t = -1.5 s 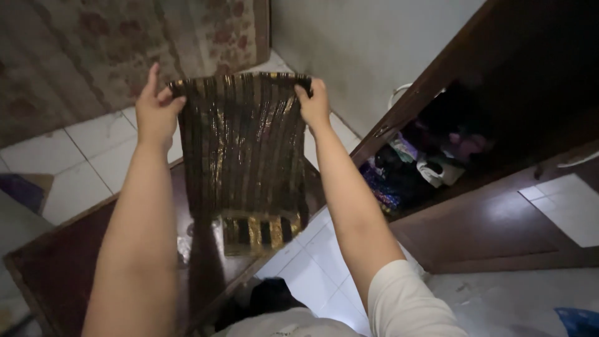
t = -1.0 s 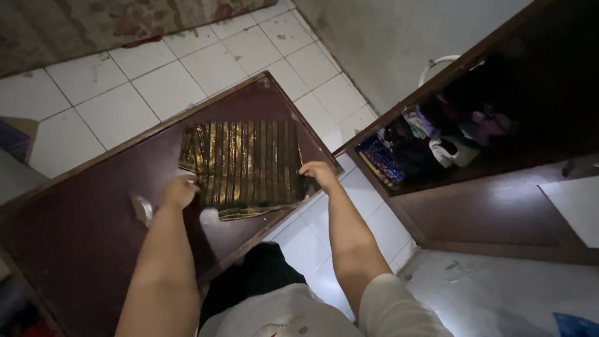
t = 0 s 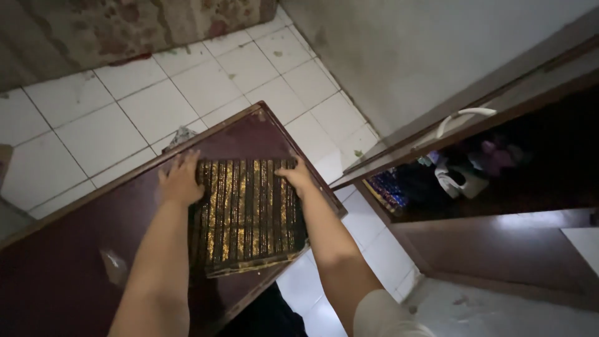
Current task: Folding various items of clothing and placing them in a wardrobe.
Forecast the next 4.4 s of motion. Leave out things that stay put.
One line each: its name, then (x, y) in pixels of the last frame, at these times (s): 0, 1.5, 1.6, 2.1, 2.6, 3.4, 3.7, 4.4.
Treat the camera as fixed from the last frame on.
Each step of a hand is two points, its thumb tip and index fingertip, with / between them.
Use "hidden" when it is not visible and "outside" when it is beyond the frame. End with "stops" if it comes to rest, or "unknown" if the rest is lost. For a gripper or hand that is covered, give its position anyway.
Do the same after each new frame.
brown and gold striped cloth: (247, 213) (310, 197) (331, 204) (382, 225) (366, 206) (365, 185) (366, 192) (363, 190)
left hand: (203, 178)/(194, 146) (288, 196)/(277, 182) (312, 202)/(300, 185) (368, 218)/(357, 195) (361, 199)/(350, 181) (355, 176)/(356, 168) (361, 183)/(361, 174) (357, 183)/(358, 172)
right hand: (275, 173)/(294, 153) (342, 208)/(343, 201) (363, 219)/(365, 213) (408, 246)/(406, 239) (381, 228)/(380, 225) (375, 203)/(382, 197) (377, 199)/(381, 193) (374, 199)/(375, 195)

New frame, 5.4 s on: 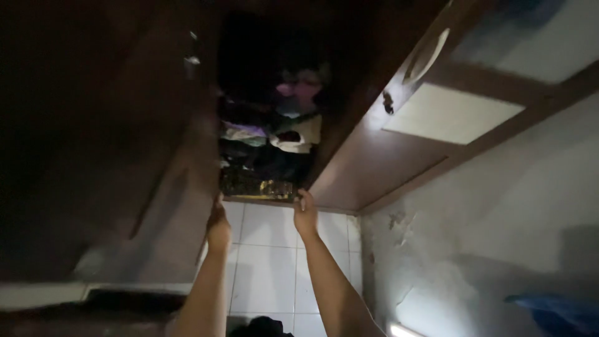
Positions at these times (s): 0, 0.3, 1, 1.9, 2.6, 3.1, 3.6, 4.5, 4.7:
left hand: (216, 203)/(215, 192) (186, 221)/(195, 208) outside/(61, 333) outside outside outside outside outside outside
right hand: (294, 196)/(298, 188) (282, 209)/(287, 196) (217, 279)/(221, 255) outside outside outside outside outside outside

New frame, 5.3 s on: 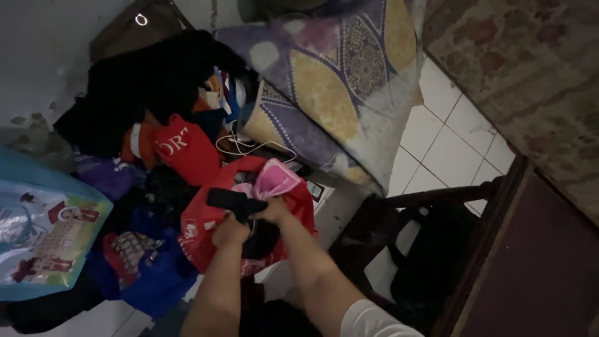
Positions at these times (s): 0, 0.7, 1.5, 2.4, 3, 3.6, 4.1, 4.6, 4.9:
black visor cap: (247, 220) (256, 230) (272, 247) (447, 256) (430, 267) (543, 274) stops
pink patterned towel: (274, 180) (274, 180) (274, 180) (274, 180) (274, 180) (274, 180) (274, 180) (249, 181) (247, 181)
blue floral garment: hidden hidden hidden (271, 208) (271, 208) (271, 208) (271, 208) (263, 214) (258, 217)
left hand: (248, 220)/(237, 210) (250, 229)/(226, 212) (254, 231)/(240, 213) (454, 236)/(454, 207) (385, 239)/(387, 221) (234, 254)/(228, 240) (213, 212)/(206, 200) (235, 206)/(212, 192) (225, 197)/(209, 191)
right hand: (251, 220)/(260, 199) (261, 220)/(274, 211) (282, 227)/(282, 216) (490, 284)/(498, 273) (472, 277)/(493, 274) (321, 248)/(331, 232) (262, 204)/(277, 193) (244, 203)/(274, 189) (242, 200)/(264, 192)

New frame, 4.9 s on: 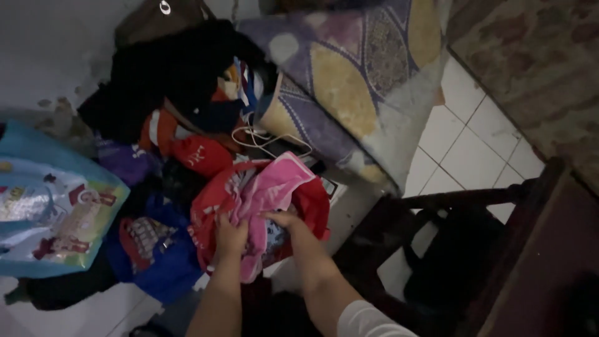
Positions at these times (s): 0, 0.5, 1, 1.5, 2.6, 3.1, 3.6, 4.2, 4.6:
pink patterned towel: (266, 198) (273, 215) (328, 239) (586, 302) (495, 313) outside outside outside outside
blue floral garment: (274, 234) (285, 250) (332, 307) outside outside outside stops
grey garment: hidden hidden (258, 259) hidden (570, 308) stops
left hand: (244, 216)/(227, 208) (260, 231)/(238, 213) (306, 275)/(285, 243) outside/(499, 290) (498, 304)/(480, 287) outside/(579, 311) outside outside outside
right hand: (259, 215)/(281, 206) (283, 218)/(283, 211) (330, 255)/(324, 236) (533, 322)/(522, 295) (483, 326)/(466, 318) outside outside outside outside

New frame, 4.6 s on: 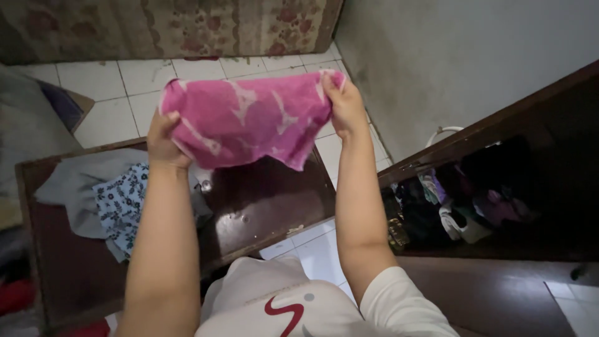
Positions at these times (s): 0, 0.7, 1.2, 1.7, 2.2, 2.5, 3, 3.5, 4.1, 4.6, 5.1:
pink patterned towel: (250, 120) (252, 125) (259, 123) (251, 139) (241, 113) (249, 155) (248, 166) (247, 166) (247, 170) (251, 179) (264, 140)
left hand: (177, 110)/(186, 90) (163, 103)/(139, 90) (192, 121)/(156, 77) (176, 121)/(148, 78) (164, 116)/(141, 87) (187, 171)/(179, 144) (208, 167)/(184, 131) (239, 176)/(230, 160) (227, 184)/(214, 172) (240, 175)/(223, 160) (243, 157)/(233, 130)
right hand: (325, 79)/(317, 76) (337, 83)/(336, 76) (321, 111)/(337, 71) (329, 107)/(328, 84) (325, 103)/(324, 91) (317, 161)/(311, 150) (298, 145)/(300, 138) (259, 171)/(256, 155) (284, 166)/(286, 151) (271, 189)/(272, 189) (292, 148)/(291, 138)

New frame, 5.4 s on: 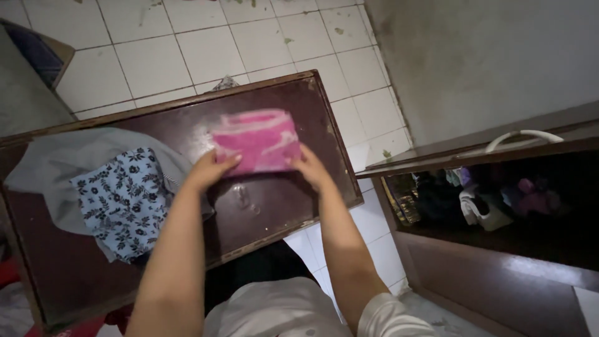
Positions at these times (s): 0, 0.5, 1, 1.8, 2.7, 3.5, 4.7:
pink patterned towel: (256, 143) (257, 161) (257, 165) (255, 159) (250, 151) (256, 170) (256, 170)
blue floral garment: (122, 204) (122, 204) (122, 204) (122, 204) (122, 204) (102, 258) (62, 302)
grey garment: (66, 164) (66, 164) (66, 164) (66, 164) (66, 164) (85, 179) (146, 206)
left hand: (238, 158)/(227, 152) (229, 155)/(220, 148) (227, 152)/(219, 142) (271, 179)/(265, 145) (240, 154)/(211, 142) (148, 232)/(111, 217) (99, 272)/(67, 267)
right hand: (286, 161)/(287, 144) (282, 162)/(290, 149) (286, 156)/(287, 150) (271, 161)/(277, 142) (282, 149)/(291, 144) (189, 213)/(196, 194) (190, 210)/(187, 194)

